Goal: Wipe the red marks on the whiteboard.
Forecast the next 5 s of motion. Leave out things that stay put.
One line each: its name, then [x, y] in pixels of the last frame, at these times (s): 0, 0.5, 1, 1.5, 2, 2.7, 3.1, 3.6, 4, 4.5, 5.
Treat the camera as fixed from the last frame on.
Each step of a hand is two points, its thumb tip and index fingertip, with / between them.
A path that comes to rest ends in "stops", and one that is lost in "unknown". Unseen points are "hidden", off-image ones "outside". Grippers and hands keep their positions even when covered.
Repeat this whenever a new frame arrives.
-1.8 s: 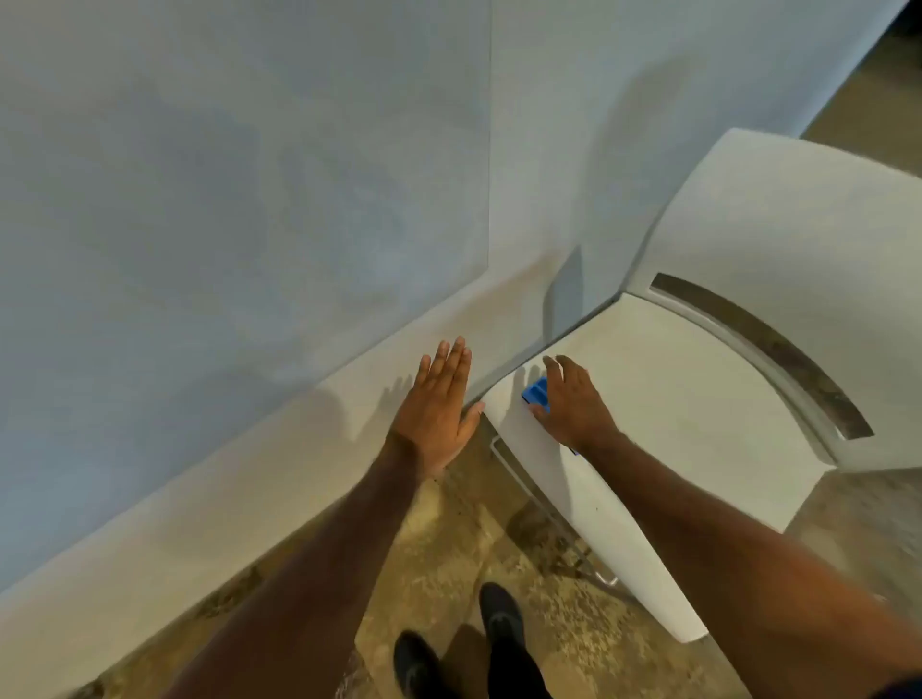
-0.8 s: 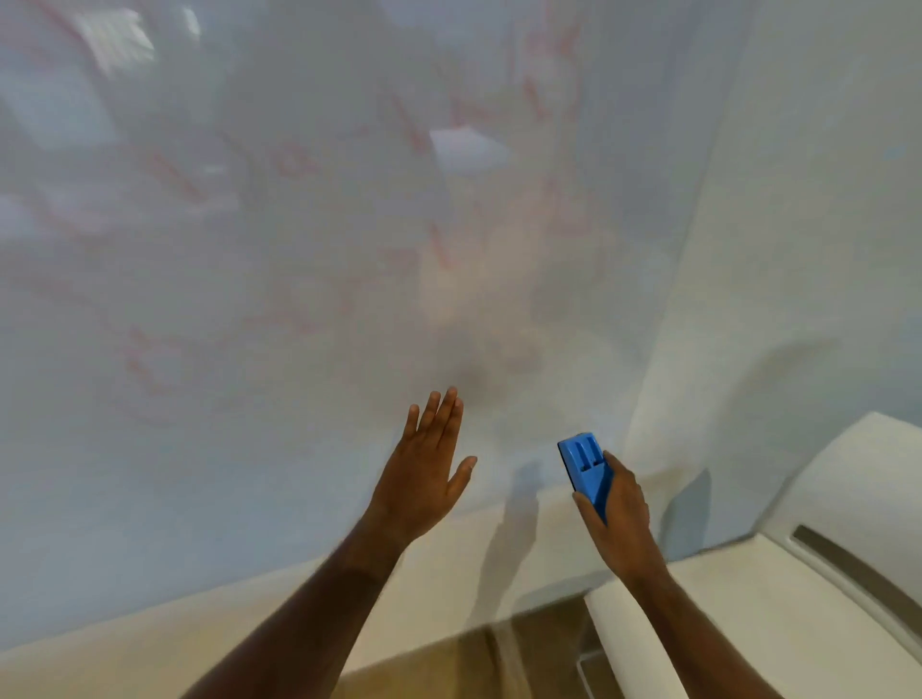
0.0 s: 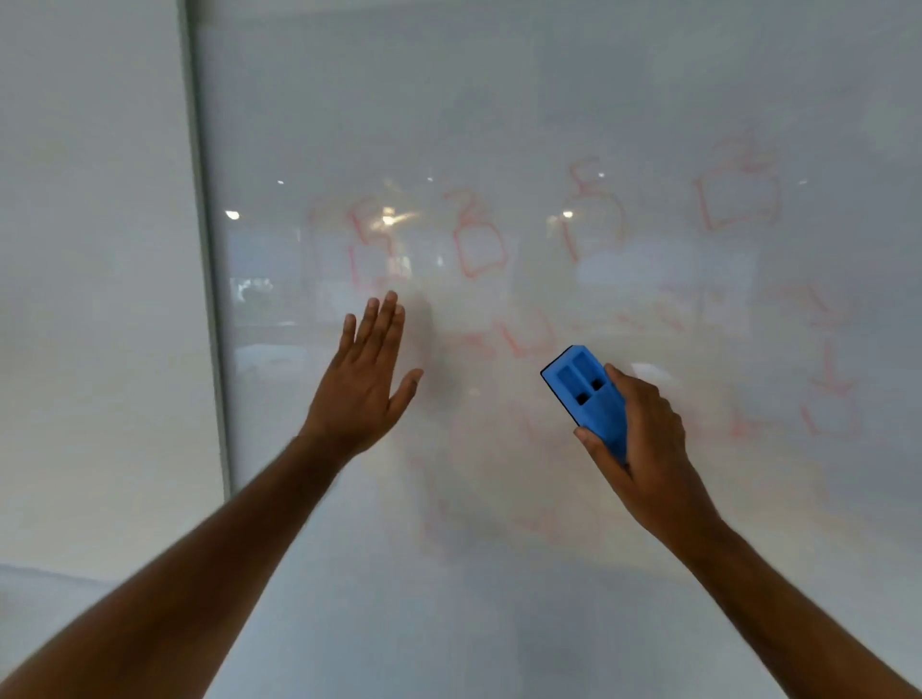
blue whiteboard eraser: [592, 402] [447, 273] [357, 189] [333, 229] [324, 199] [370, 222] [328, 283] [390, 231] [365, 291] [359, 231] [418, 164]
left hand: [417, 367]/[395, 308] [323, 249]/[285, 191] [318, 248]/[272, 191] [317, 251]/[271, 192] [314, 254]/[272, 195] [309, 273]/[269, 214] [295, 267]/[264, 215] [297, 265]/[264, 215] [297, 265]/[263, 215] [297, 265]/[265, 215] [331, 231]/[300, 176]
right hand: [586, 432]/[611, 373] [441, 296]/[460, 243] [364, 215]/[370, 161] [354, 250]/[342, 204] [340, 222]/[334, 170] [382, 239]/[374, 191] [351, 300]/[336, 260] [404, 249]/[398, 201] [385, 304]/[373, 263] [378, 262]/[366, 213] [431, 187]/[427, 130]

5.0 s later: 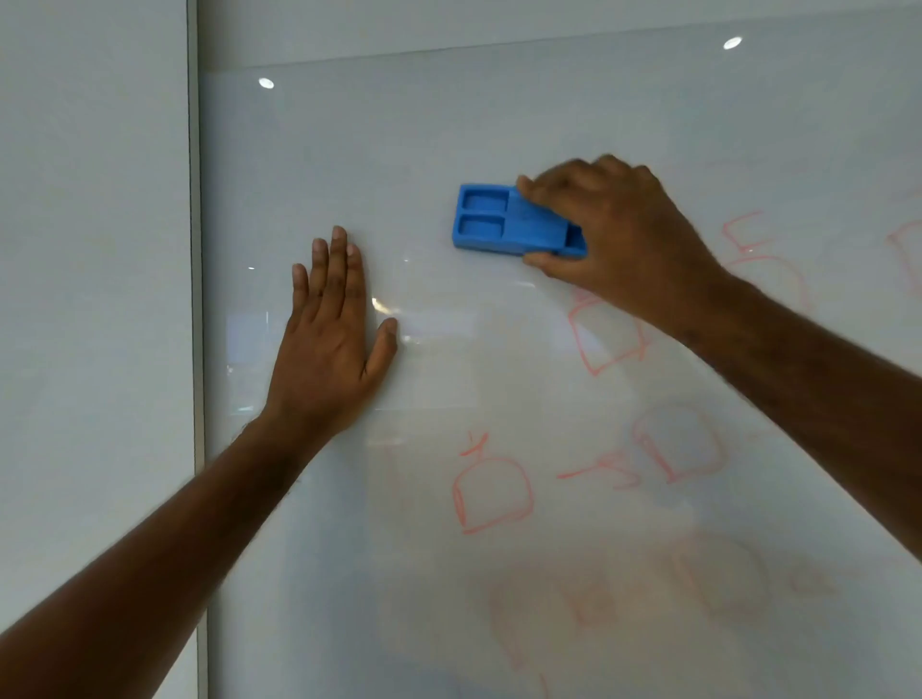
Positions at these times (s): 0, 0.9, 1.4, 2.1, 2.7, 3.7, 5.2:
blue whiteboard eraser: [519, 222] [566, 232] [649, 254] [644, 291] [620, 348] [699, 198] [806, 189]
left hand: [385, 315]/[342, 243] [448, 274]/[413, 202] [450, 273]/[417, 203] [452, 278]/[414, 211] [453, 277]/[415, 211] [451, 278]/[414, 213] [619, 248]/[573, 179]
right hand: [534, 252]/[529, 179] [578, 272]/[573, 202] [663, 280]/[660, 209] [660, 300]/[649, 236] [647, 339]/[624, 289] [707, 220]/[709, 145] [806, 227]/[831, 149]

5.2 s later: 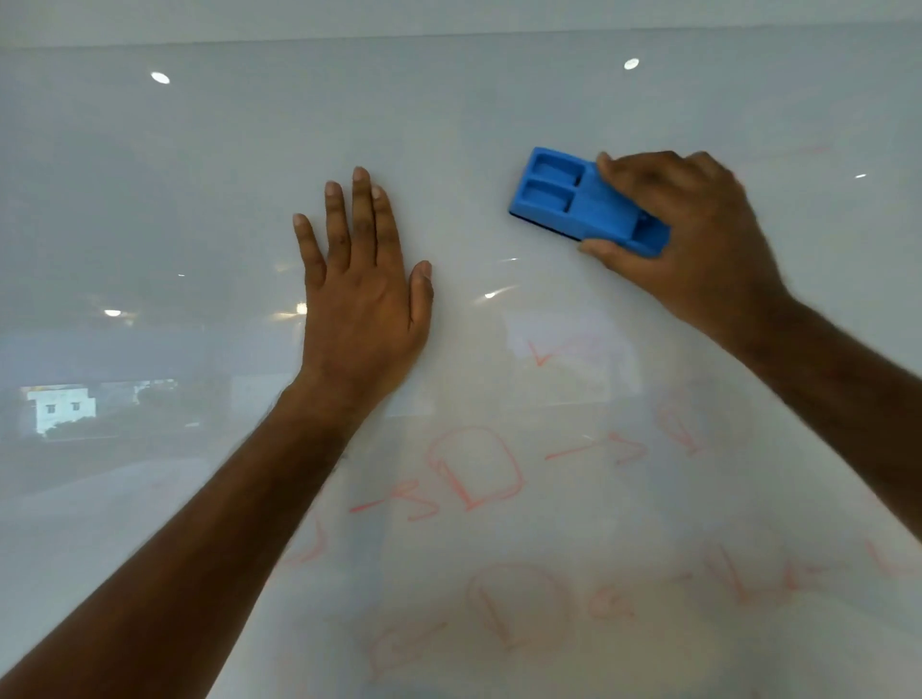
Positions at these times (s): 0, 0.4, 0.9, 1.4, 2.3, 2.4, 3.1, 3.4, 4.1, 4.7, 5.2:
blue whiteboard eraser: [589, 203] [542, 331] [573, 265] [609, 324] [646, 249] [626, 277] [643, 249] [677, 342] [664, 318] [709, 129] [662, 240]
left hand: [413, 262]/[363, 187] [417, 263]/[366, 190] [412, 261]/[362, 188] [413, 263]/[362, 188] [411, 267]/[360, 192] [414, 272]/[362, 198] [486, 295]/[428, 215] [493, 302]/[435, 223] [534, 277]/[483, 198] [549, 260]/[500, 179] [555, 259]/[502, 179]
right hand: [590, 242]/[608, 164] [558, 357]/[559, 290] [577, 307]/[587, 229] [627, 346]/[619, 278] [651, 286]/[661, 208] [639, 307]/[643, 231] [652, 293]/[662, 215] [691, 367]/[682, 300] [678, 349]/[690, 276] [712, 167]/[748, 84] [671, 270]/[690, 195]

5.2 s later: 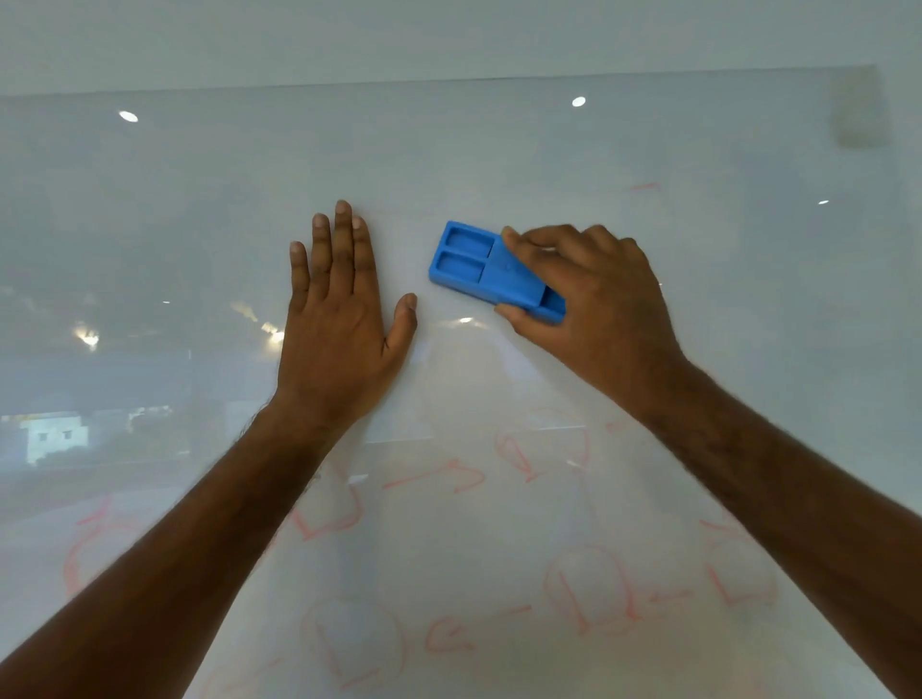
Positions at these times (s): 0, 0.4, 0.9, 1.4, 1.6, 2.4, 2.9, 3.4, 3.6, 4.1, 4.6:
blue whiteboard eraser: [497, 272] [413, 212] [577, 257] [503, 233] [420, 203] [604, 284] [676, 221] [637, 302] [694, 249] [608, 201] [719, 286]
left hand: [400, 292]/[347, 216] [410, 292]/[331, 220] [410, 294]/[337, 225] [411, 294]/[322, 219] [413, 296]/[327, 222] [409, 301]/[352, 230] stops
right hand: [507, 301]/[519, 230] [428, 243]/[439, 168] [584, 290]/[602, 219] [507, 267]/[529, 195] [432, 237]/[443, 161] [613, 317]/[622, 246] [675, 250]/[702, 176] [642, 334]/[657, 264] [689, 282]/[720, 213] [607, 251]/[630, 180] [710, 322]/[747, 256]

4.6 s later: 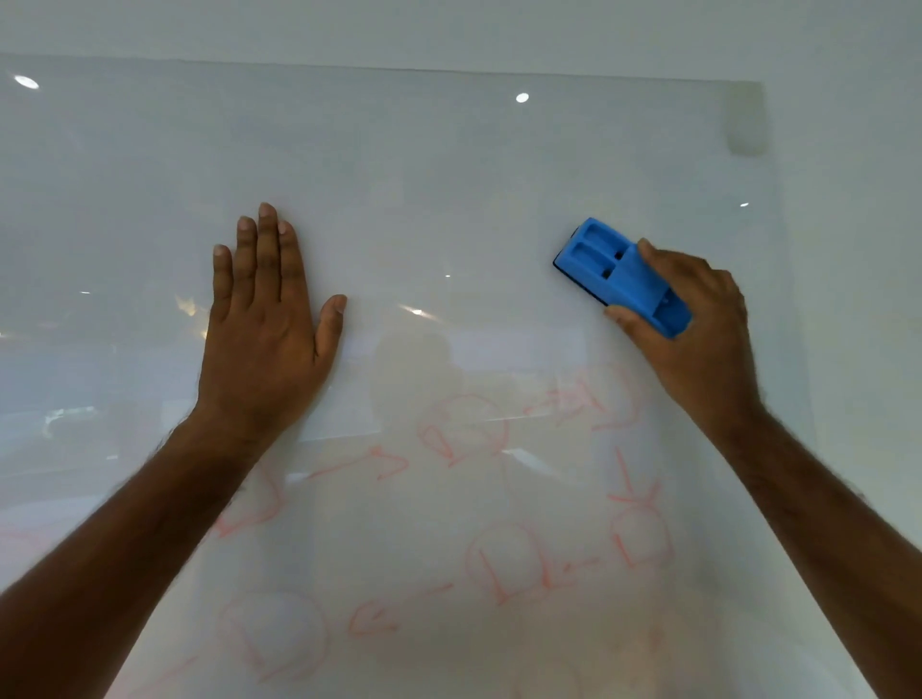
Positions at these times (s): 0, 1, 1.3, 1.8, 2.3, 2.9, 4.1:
blue whiteboard eraser: [624, 278] [585, 384] [653, 360] [603, 423] [554, 405] [533, 365] [520, 435]
right hand: [616, 312]/[647, 251] [586, 415]/[608, 349] [644, 385]/[679, 326] [606, 454]/[620, 384] [562, 443]/[568, 375] [532, 407]/[542, 335] [525, 457]/[519, 390]

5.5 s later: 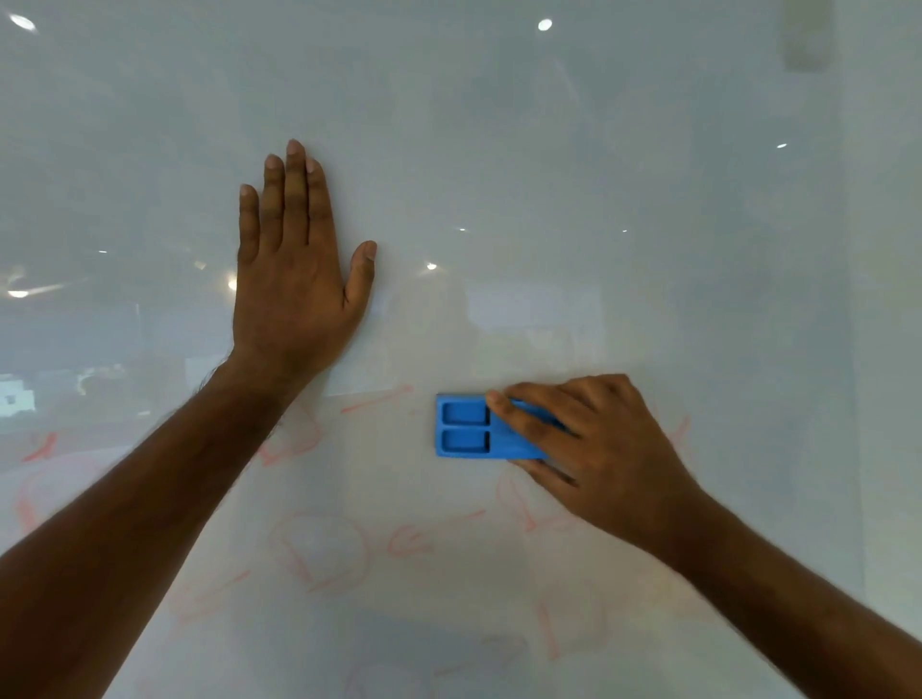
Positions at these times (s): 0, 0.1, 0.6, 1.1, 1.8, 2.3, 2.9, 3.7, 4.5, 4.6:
blue whiteboard eraser: [504, 428] [516, 386] [423, 451] [409, 367] [355, 372] [361, 391] [329, 449] [296, 430] [190, 413] [147, 407]
left hand: [358, 240]/[297, 160] [357, 239]/[296, 160] [341, 262]/[301, 173] [171, 274]/[121, 177] [144, 277]/[82, 188] [132, 285]/[68, 201] [110, 310]/[63, 219] outside outside outside
right hand: [524, 437]/[504, 378] [530, 408]/[519, 343] [451, 467]/[423, 413] [418, 396]/[412, 323] [368, 406]/[354, 338] [377, 415]/[360, 351] [353, 465]/[320, 407] [316, 453]/[290, 385] [206, 437]/[188, 366] [154, 437]/[135, 364]

